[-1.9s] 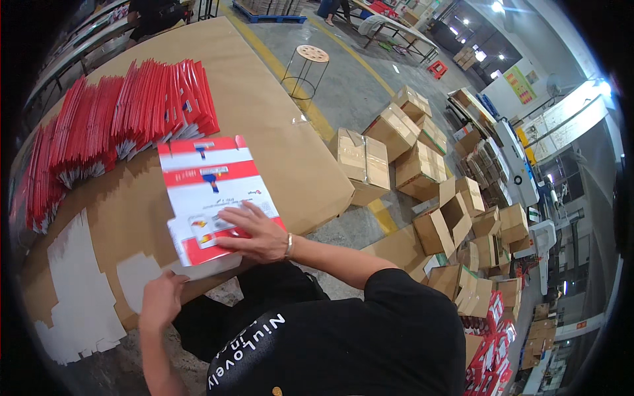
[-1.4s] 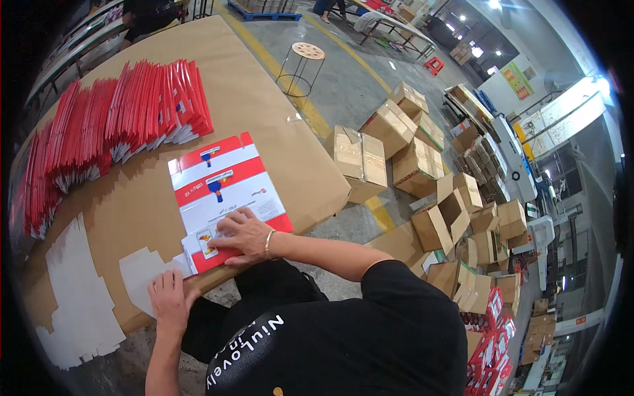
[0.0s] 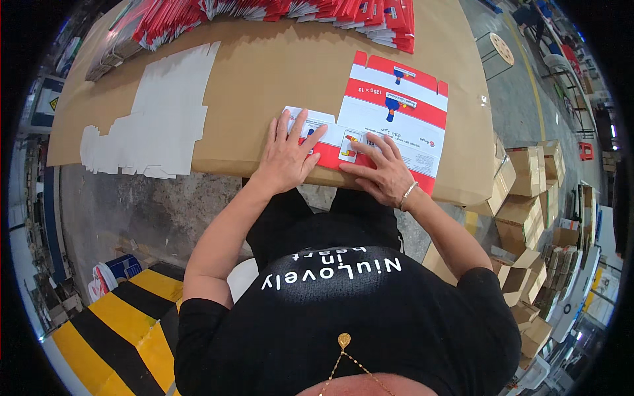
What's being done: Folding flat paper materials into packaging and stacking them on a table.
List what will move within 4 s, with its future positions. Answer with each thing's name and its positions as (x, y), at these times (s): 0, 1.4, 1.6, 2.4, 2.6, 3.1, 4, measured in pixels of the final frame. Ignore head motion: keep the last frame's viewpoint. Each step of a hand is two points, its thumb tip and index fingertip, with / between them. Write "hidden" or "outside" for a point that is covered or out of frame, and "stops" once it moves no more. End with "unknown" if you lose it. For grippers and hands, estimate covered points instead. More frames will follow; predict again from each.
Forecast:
red and white carton blank: (384, 124) (427, 37) (397, 18) (412, 15) stops
red and white carton blank: (160, 119) (160, 119) (160, 119) (275, 133) (323, 145) (342, 132) (379, 159)
left hand: (316, 156)/(324, 127) (287, 120)/(283, 97) (300, 108)/(297, 87) (330, 155)/(319, 113) (308, 191)/(311, 137) (359, 168)/(358, 150) (380, 196)/(396, 176)
right hand: (358, 183)/(342, 164) (439, 44)/(443, 37) (433, 30)/(435, 29) (369, 196)/(345, 170) (403, 188)/(383, 174) (420, 163)/(430, 144) (394, 186)/(383, 193)

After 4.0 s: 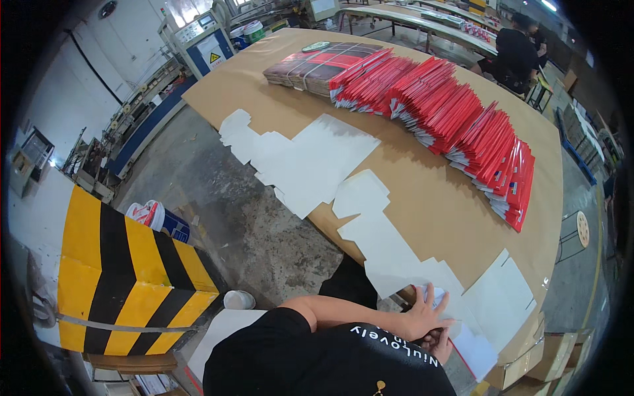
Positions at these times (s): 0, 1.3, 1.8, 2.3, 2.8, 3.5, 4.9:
red and white carton blank: (456, 297) (459, 265) (460, 267) (463, 267) (462, 270) (465, 270) (541, 220)
left hand: (433, 327)/(453, 318) (400, 253)/(400, 237) (363, 249)/(364, 237) (389, 243)/(402, 222) (400, 270)/(416, 250) (428, 238)/(427, 212) (406, 234)/(414, 215)
right hand: (446, 325)/(435, 327) (434, 306)/(436, 284) (430, 308)/(439, 281) (431, 306)/(428, 282) (424, 308)/(413, 288) (433, 306)/(434, 284) (539, 230)/(548, 220)

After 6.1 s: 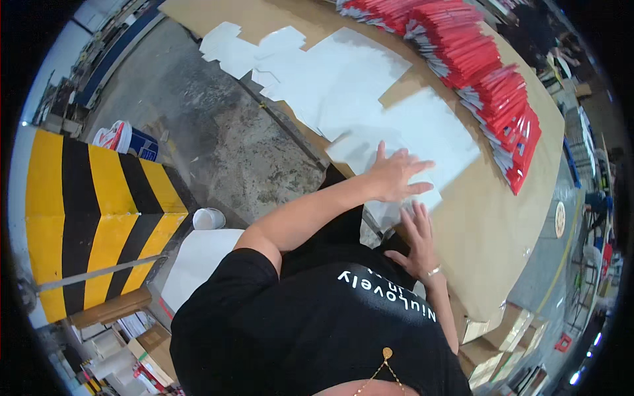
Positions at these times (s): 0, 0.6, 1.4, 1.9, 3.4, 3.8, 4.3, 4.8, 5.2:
red and white carton blank: (401, 148) (458, 228) (460, 237) (477, 260) (462, 225) (462, 223) (464, 225) stops
left hand: (423, 193)/(424, 160) (424, 237)/(431, 226) (409, 252)/(446, 243) (418, 282)/(445, 254) (351, 169)/(378, 162) (387, 152)/(377, 129) (403, 212)/(430, 196) (410, 207)/(431, 191) (413, 210)/(433, 190)
right hand: (398, 248)/(407, 210) (462, 280)/(483, 279) (433, 268)/(436, 263) (459, 274)/(471, 269) (427, 249)/(436, 231) (427, 251)/(435, 229) (424, 252)/(421, 224) (422, 246)/(418, 221) (419, 240)/(432, 217)

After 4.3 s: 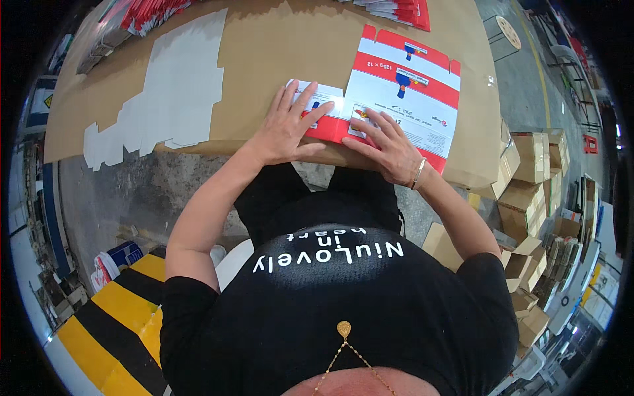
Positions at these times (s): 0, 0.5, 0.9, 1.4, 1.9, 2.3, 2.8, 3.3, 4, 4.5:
red and white carton blank: (391, 104) (392, 104) (396, 104) (399, 109) (458, 78) (426, 3) outside stops
red and white carton blank: (170, 94) (170, 94) (170, 94) (170, 94) (170, 94) (170, 94) (167, 98) (174, 101) (350, 111) (387, 103)
left hand: (320, 139)/(332, 104) (324, 129)/(331, 97) (330, 129)/(332, 95) (318, 72)/(305, 46) (316, 94)/(314, 68) (316, 96)/(315, 71) (325, 133)/(324, 121) (189, 149)/(197, 139) (331, 175)/(331, 118) (366, 155)/(371, 136)
right hand: (376, 157)/(343, 138) (369, 153)/(340, 137) (360, 151)/(352, 121) (451, 161)/(451, 134) (502, 108)/(504, 95) (426, 5)/(431, 6) (229, 129)/(191, 113) (218, 109)/(186, 108) (426, 170)/(422, 158) (406, 143)/(409, 127)

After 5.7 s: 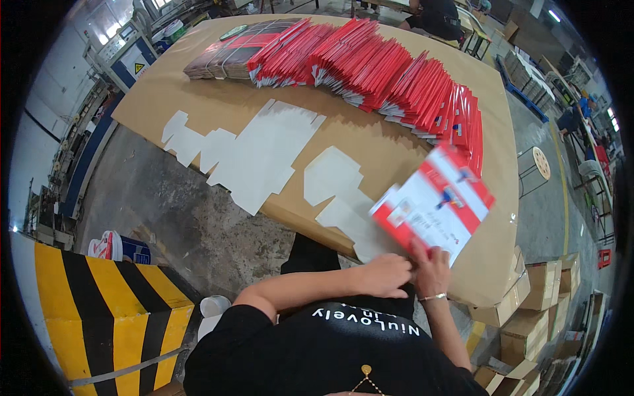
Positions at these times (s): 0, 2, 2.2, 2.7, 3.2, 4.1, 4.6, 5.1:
red and white carton blank: (421, 208) (431, 231) (434, 233) (433, 233) (435, 232) (476, 248) (474, 145) (478, 150)
red and white carton blank: (253, 153) (253, 153) (253, 153) (253, 153) (253, 153) (253, 153) (253, 153) (309, 174)
left hand: (399, 294)/(401, 273) (359, 221)/(376, 201) (365, 235)/(385, 217) (371, 240)/(383, 217) (382, 232)/(385, 206) (381, 204)/(382, 181) (370, 204)/(373, 184) (365, 215)/(353, 186)
right hand: (422, 265)/(422, 240) (407, 269)/(390, 249) (405, 269)/(388, 248) (397, 273)/(383, 254) (394, 262)/(399, 238) (511, 280)/(512, 259) (471, 162)/(468, 154) (396, 278)/(392, 251)

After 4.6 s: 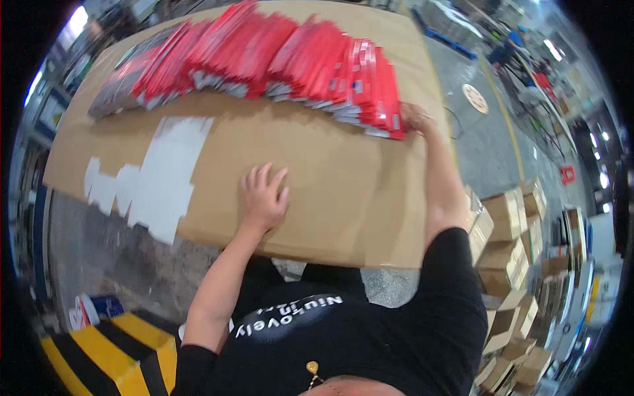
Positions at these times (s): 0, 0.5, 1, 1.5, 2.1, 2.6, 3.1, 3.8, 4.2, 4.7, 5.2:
red and white carton blank: (158, 180) (199, 191) (298, 216) (314, 222) (325, 237) (289, 207) (292, 221) (310, 218) (312, 217) (319, 215) (322, 225)
left hand: (286, 192)/(283, 170) (281, 206)/(263, 178) (295, 244)/(302, 227) (284, 248)/(300, 230) (332, 272)/(350, 248) (289, 285)/(284, 248) (244, 240)/(257, 228) (219, 244)/(225, 221) (225, 198)/(210, 180) (271, 228)/(277, 202) (271, 223)/(279, 201)
right hand: (397, 117)/(392, 108) (334, 262)/(318, 238) (382, 255)/(389, 232) (330, 247)/(323, 236) (352, 258)/(340, 274) (329, 247)/(319, 225) (320, 248)/(303, 230) (319, 248)/(306, 224) (322, 248)/(304, 229) (318, 248)/(290, 238) (312, 242)/(289, 235)

